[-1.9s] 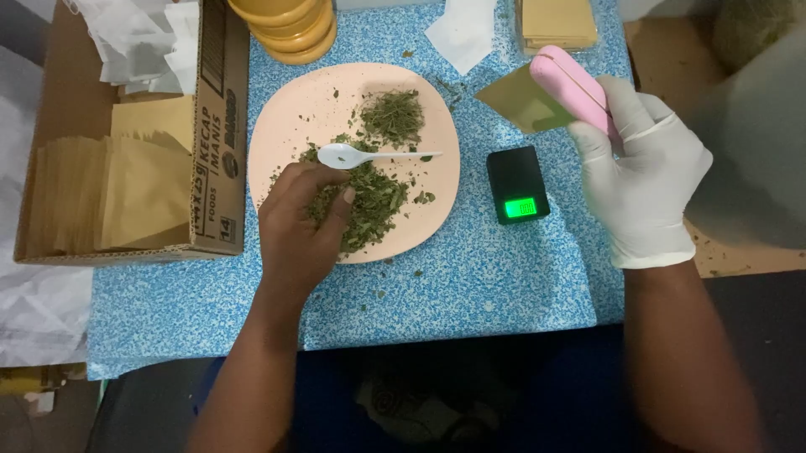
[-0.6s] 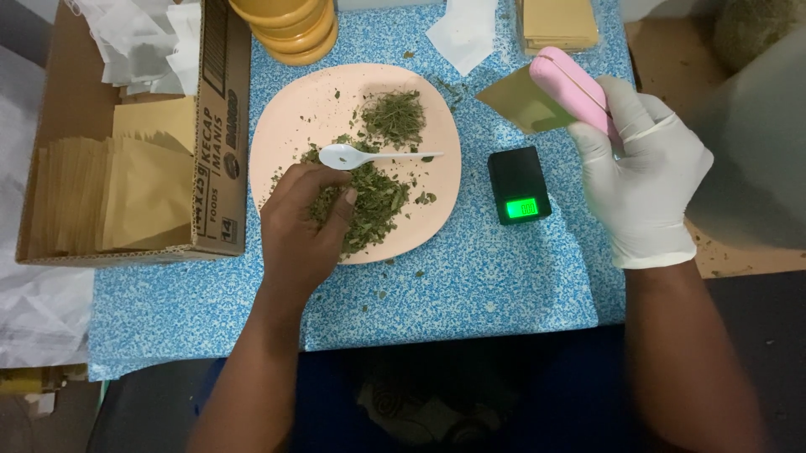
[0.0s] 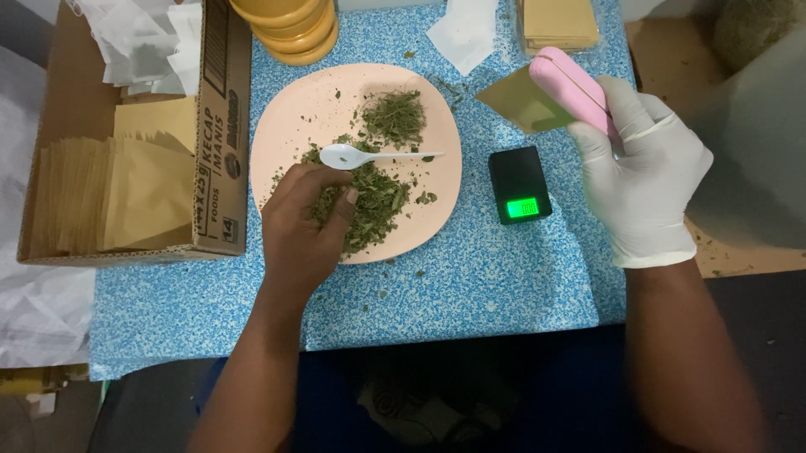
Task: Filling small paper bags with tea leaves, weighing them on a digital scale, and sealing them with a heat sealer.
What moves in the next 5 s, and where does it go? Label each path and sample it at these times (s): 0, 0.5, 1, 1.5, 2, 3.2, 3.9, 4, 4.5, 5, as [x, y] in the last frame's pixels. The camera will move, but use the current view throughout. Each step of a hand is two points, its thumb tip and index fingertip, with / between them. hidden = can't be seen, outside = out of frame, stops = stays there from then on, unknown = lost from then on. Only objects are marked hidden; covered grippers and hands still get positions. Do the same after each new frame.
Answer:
pink heat sealer: [582, 98] [582, 98] [579, 99] [579, 99] [576, 101] [476, 174] stops
brown paper pouch: [521, 101] [521, 101] [519, 101] [518, 102] [513, 105] [409, 192] stops
left hand: [352, 191]/[350, 179] [353, 190]/[349, 180] [351, 190]/[350, 182] [352, 191]/[348, 181] [352, 190]/[348, 179] [383, 215]/[379, 192] stops
right hand: [572, 117]/[587, 103] [571, 118]/[587, 105] [571, 116]/[585, 103] [570, 119]/[584, 103] [569, 120]/[578, 102] [475, 191]/[465, 148] stops

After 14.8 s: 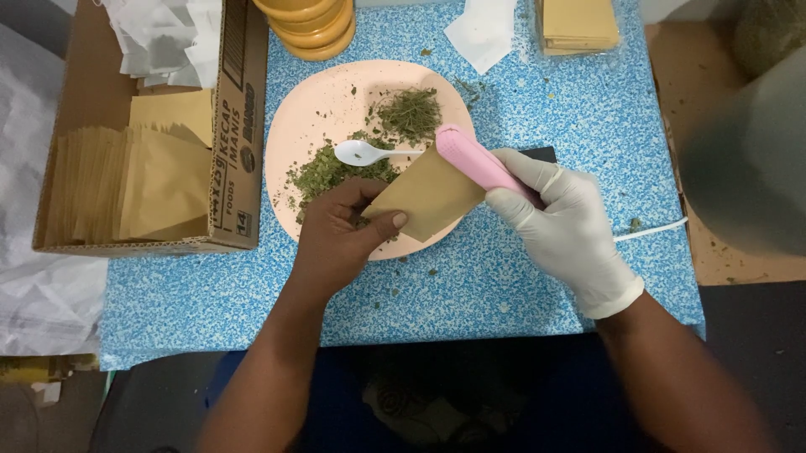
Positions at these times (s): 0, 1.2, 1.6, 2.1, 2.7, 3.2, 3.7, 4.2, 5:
pink heat sealer: [491, 175] [492, 175] [490, 176] [480, 186] [477, 185] [617, 114] [603, 123] [586, 132] [586, 132]
brown paper pouch: [426, 194] [425, 194] [425, 194] [419, 204] [415, 212] [407, 198] [393, 183] [404, 200] [408, 244]
left hand: [401, 217]/[398, 198] [401, 218]/[397, 196] [401, 219]/[398, 197] [402, 220]/[401, 199] [402, 216]/[406, 201] [390, 201]/[389, 183] [382, 193]/[376, 173] [391, 190]/[380, 174] [370, 205]/[375, 173]
right hand: [488, 190]/[483, 147] [490, 191]/[483, 148] [489, 192]/[484, 149] [477, 203]/[475, 159] [468, 212]/[461, 158] [602, 128]/[615, 117] [550, 101]/[622, 135] [433, 215]/[439, 181] [446, 236]/[431, 204]

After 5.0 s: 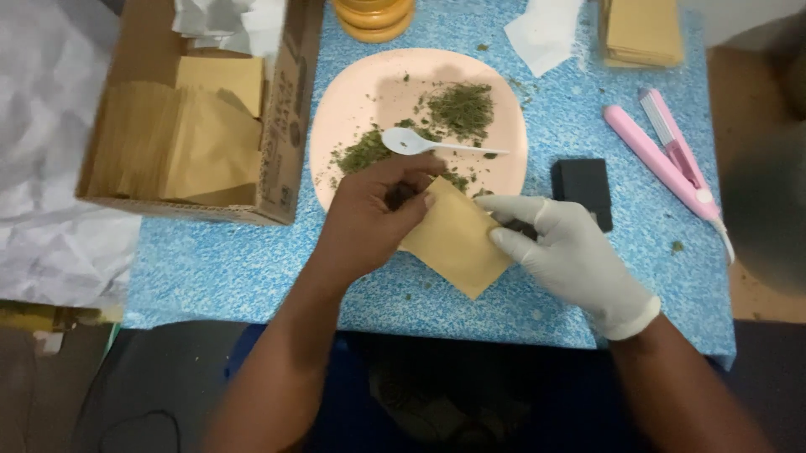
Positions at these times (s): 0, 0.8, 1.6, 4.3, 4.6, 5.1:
brown paper pouch: [456, 238] [140, 165] hidden hidden hidden hidden
white tea filter bag: hidden hidden hidden outside outside [450, 104]
left hand: [425, 193]/[435, 161] [136, 146]/[152, 144] [210, 171]/[196, 157] outside outside [437, 132]/[424, 105]
right hand: [496, 235]/[483, 201] [500, 209]/[495, 166] [508, 210]/[500, 165] [492, 190]/[479, 161] [505, 183]/[493, 150] [522, 179]/[520, 139]

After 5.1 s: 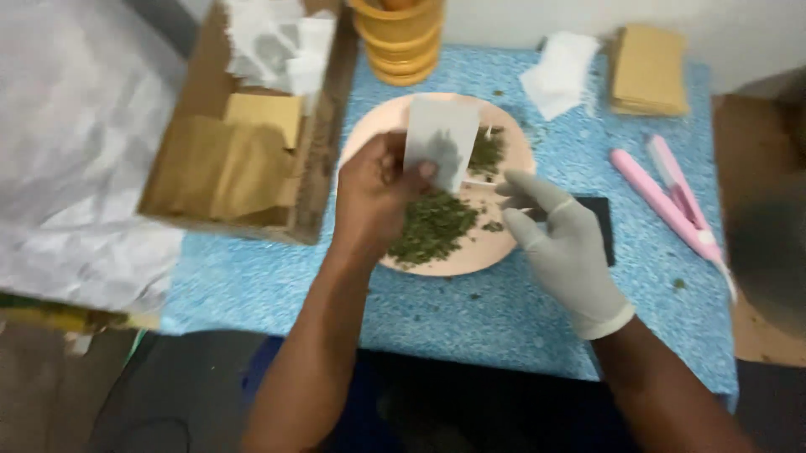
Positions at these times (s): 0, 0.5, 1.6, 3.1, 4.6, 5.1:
white tea filter bag: [440, 142] [491, 187] [462, 188] [526, 291] [549, 274] [537, 239]
left hand: [427, 168]/[417, 142] [461, 195]/[472, 193] [458, 198]/[464, 181] [536, 270]/[553, 278] [533, 277]/[544, 262] [521, 256]/[521, 234]
right hand: [507, 211]/[506, 174] [517, 196]/[510, 185] [608, 241]/[602, 196] [545, 273]/[538, 276] [557, 245]/[558, 203] [566, 232]/[562, 188]

